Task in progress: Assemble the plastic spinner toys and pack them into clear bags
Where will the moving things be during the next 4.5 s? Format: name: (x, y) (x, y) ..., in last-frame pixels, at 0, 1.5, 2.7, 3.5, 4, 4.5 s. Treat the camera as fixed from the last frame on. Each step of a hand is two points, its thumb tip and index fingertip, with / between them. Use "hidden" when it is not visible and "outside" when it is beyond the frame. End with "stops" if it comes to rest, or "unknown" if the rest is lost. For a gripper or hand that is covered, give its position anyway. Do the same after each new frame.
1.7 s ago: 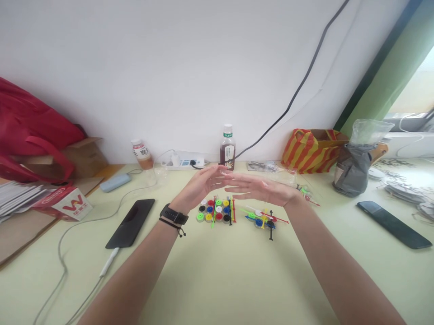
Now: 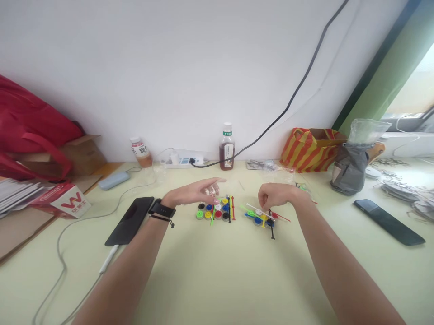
white plastic spinner: (258, 211) (258, 211) (259, 211) (255, 166) (231, 183) (226, 188)
left hand: (221, 202)/(228, 182) (222, 188)/(234, 182) (221, 194)/(234, 185) (215, 184)/(236, 184) (219, 176)/(239, 192) (218, 169)/(239, 188)
right hand: (267, 213)/(265, 210) (244, 164)/(245, 173) (256, 208)/(248, 204) (269, 161)/(266, 161) (242, 170)/(243, 184) (239, 185)/(236, 187)

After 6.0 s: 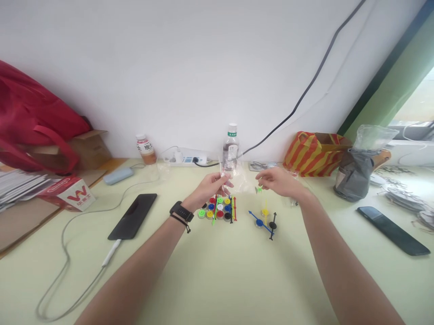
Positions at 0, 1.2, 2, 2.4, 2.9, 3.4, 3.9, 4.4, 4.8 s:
white plastic spinner: hidden (234, 180) (230, 173) (228, 174) (233, 177) (234, 178) (228, 174) stops
green plastic spinner: (258, 189) (259, 172) (245, 188) (239, 189) (242, 188) (243, 189) (238, 186) stops
yellow plastic spinner: (265, 212) (265, 212) (266, 209) (284, 153) (258, 169) (250, 181) (242, 182) stops
blue plastic spinner: (260, 223) (260, 223) (260, 223) (260, 223) (260, 223) (260, 223) (260, 223) (257, 214) (274, 158)
left hand: (233, 174)/(233, 181) (242, 187)/(235, 189) (237, 184)/(231, 187) (234, 183)/(226, 187) (238, 185)/(229, 188) (239, 186)/(230, 188) (234, 182)/(225, 185) (231, 180)/(223, 184) (231, 183)/(219, 187)
right hand: (261, 183)/(256, 183) (264, 166)/(262, 162) (263, 200)/(264, 200) (291, 149)/(296, 148) (262, 162)/(262, 164) (259, 169)/(259, 171) (268, 175)/(268, 176) (256, 211)/(255, 210) (282, 154)/(284, 153)

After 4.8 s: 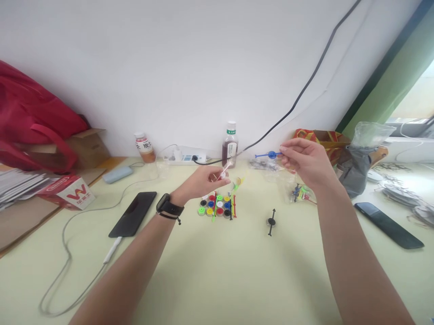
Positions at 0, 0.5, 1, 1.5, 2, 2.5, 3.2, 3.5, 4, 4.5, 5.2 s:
clear plastic bag: (233, 178) (242, 183) (238, 179) (233, 177) (235, 181) (240, 181) (244, 178) (240, 180) (238, 175) (241, 198) (241, 241)
white plastic spinner: (224, 172) (234, 179) (228, 171) (223, 170) (226, 175) (230, 175) (237, 173) (236, 178) (234, 186) (233, 195) (232, 234)
green plastic spinner: (236, 186) (245, 191) (243, 188) (239, 185) hidden hidden (251, 184) (245, 189) (243, 183) (248, 206) (254, 242)
yellow plastic spinner: (239, 181) (248, 187) (246, 183) (243, 179) (243, 183) (247, 184) (251, 178) (242, 181) (241, 177) (249, 198) (259, 217)
blue plastic spinner: (272, 154) (247, 176) (238, 184) (234, 182) (233, 187) (238, 187) (245, 183) (245, 186) (245, 192) (245, 198) (247, 243)
black plastic spinner: (271, 221) (271, 221) (271, 221) (273, 223) (268, 157) (246, 174) (248, 172) (246, 177) (244, 185) (242, 191) hidden
left hand: (230, 181)/(218, 184) (241, 186)/(232, 189) (236, 180)/(230, 182) (233, 177)/(225, 181) (234, 182)/(226, 186) (238, 183)/(231, 186) (239, 185)/(239, 182) (237, 195)/(240, 181) (249, 195)/(244, 186) (257, 210)/(250, 206) (253, 250)/(250, 224)
right hand: (280, 151)/(282, 149) (250, 169)/(249, 172) (259, 163)/(261, 170) (270, 216)/(272, 212) (281, 149)/(283, 148) (248, 164)/(251, 169) (252, 168)/(246, 168) (248, 173)/(243, 175) (251, 169)/(247, 171) (271, 159)/(266, 158) (255, 213)/(255, 215)

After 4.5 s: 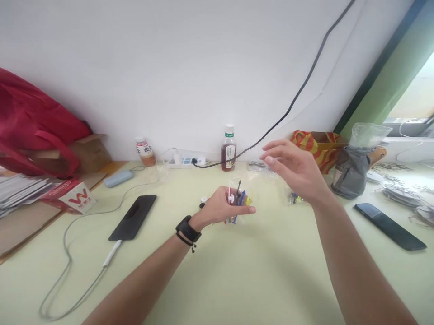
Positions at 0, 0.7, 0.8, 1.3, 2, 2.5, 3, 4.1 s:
clear plastic bag: (239, 200) (238, 244) (247, 225) (249, 243) (236, 233) (244, 221) (244, 223) (233, 230)
white plastic spinner: (231, 198) (229, 237) (237, 226) hidden hidden hidden hidden hidden
green plastic spinner: (245, 209) (252, 245) (259, 230) hidden hidden hidden hidden hidden
yellow plastic spinner: (248, 200) (258, 222) (259, 225) hidden hidden (252, 219) (251, 229) hidden
blue plastic spinner: (241, 200) (243, 241) (250, 231) hidden hidden hidden hidden hidden
left hand: (254, 213)/(248, 209) (250, 253)/(248, 227) (250, 255)/(248, 218) (256, 267)/(256, 227) (250, 251)/(245, 236) (249, 251)/(247, 221) (249, 260)/(242, 210) (250, 247)/(244, 230)
right hand: (265, 162)/(261, 161) (252, 216)/(252, 217) (258, 214)/(256, 215) (250, 222)/(250, 224) (245, 216)/(247, 218) (251, 213)/(251, 215) (258, 210)/(259, 214) (263, 210)/(264, 199)

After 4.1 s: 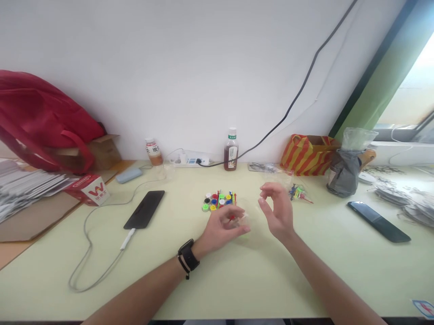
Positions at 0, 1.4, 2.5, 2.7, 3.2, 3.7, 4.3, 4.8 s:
green plastic spinner: hidden (226, 235) (234, 239) (234, 236) (235, 233) (233, 234) (231, 238) (232, 234)
left hand: (251, 231)/(246, 218) (230, 200)/(229, 205) (227, 203)/(227, 201) (226, 203)/(228, 201) (227, 204)/(227, 201) (227, 203)/(227, 203) (229, 204)/(229, 201) (229, 207)/(230, 202)
right hand: (263, 199)/(263, 190) (245, 207)/(245, 203) (246, 203)/(243, 201) (248, 203)/(244, 203) (248, 201)/(243, 200) (244, 202)/(243, 198) (243, 204)/(242, 204) (245, 205)/(241, 204)

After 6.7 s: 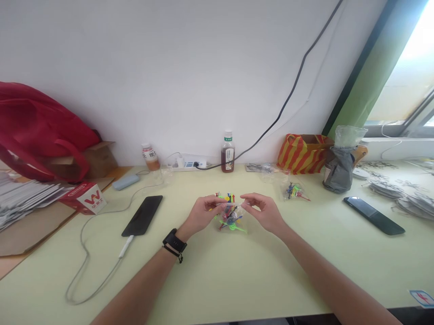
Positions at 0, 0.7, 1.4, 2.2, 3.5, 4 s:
clear plastic bag: (231, 218) (235, 233) (260, 223) (315, 216) stops
green plastic spinner: (233, 227) (236, 243) (261, 230) hidden hidden hidden
bunch of colorful spinner discs and pointers: hidden (226, 205) (226, 205) (226, 205) (236, 210) (237, 207)
bunch of colorful spinner discs and pointers: hidden (209, 206) (209, 206) (212, 206) (211, 199) (206, 193)
left hand: (228, 207)/(229, 204) (234, 216)/(235, 215) (218, 195)/(216, 202) (217, 206)/(221, 197) (215, 201)/(219, 192) (223, 216)/(235, 205)
right hand: (242, 205)/(240, 202) (238, 212)/(240, 218) (268, 207)/(269, 211) (281, 220)/(275, 216) (234, 224)/(234, 199) (240, 221)/(238, 201)

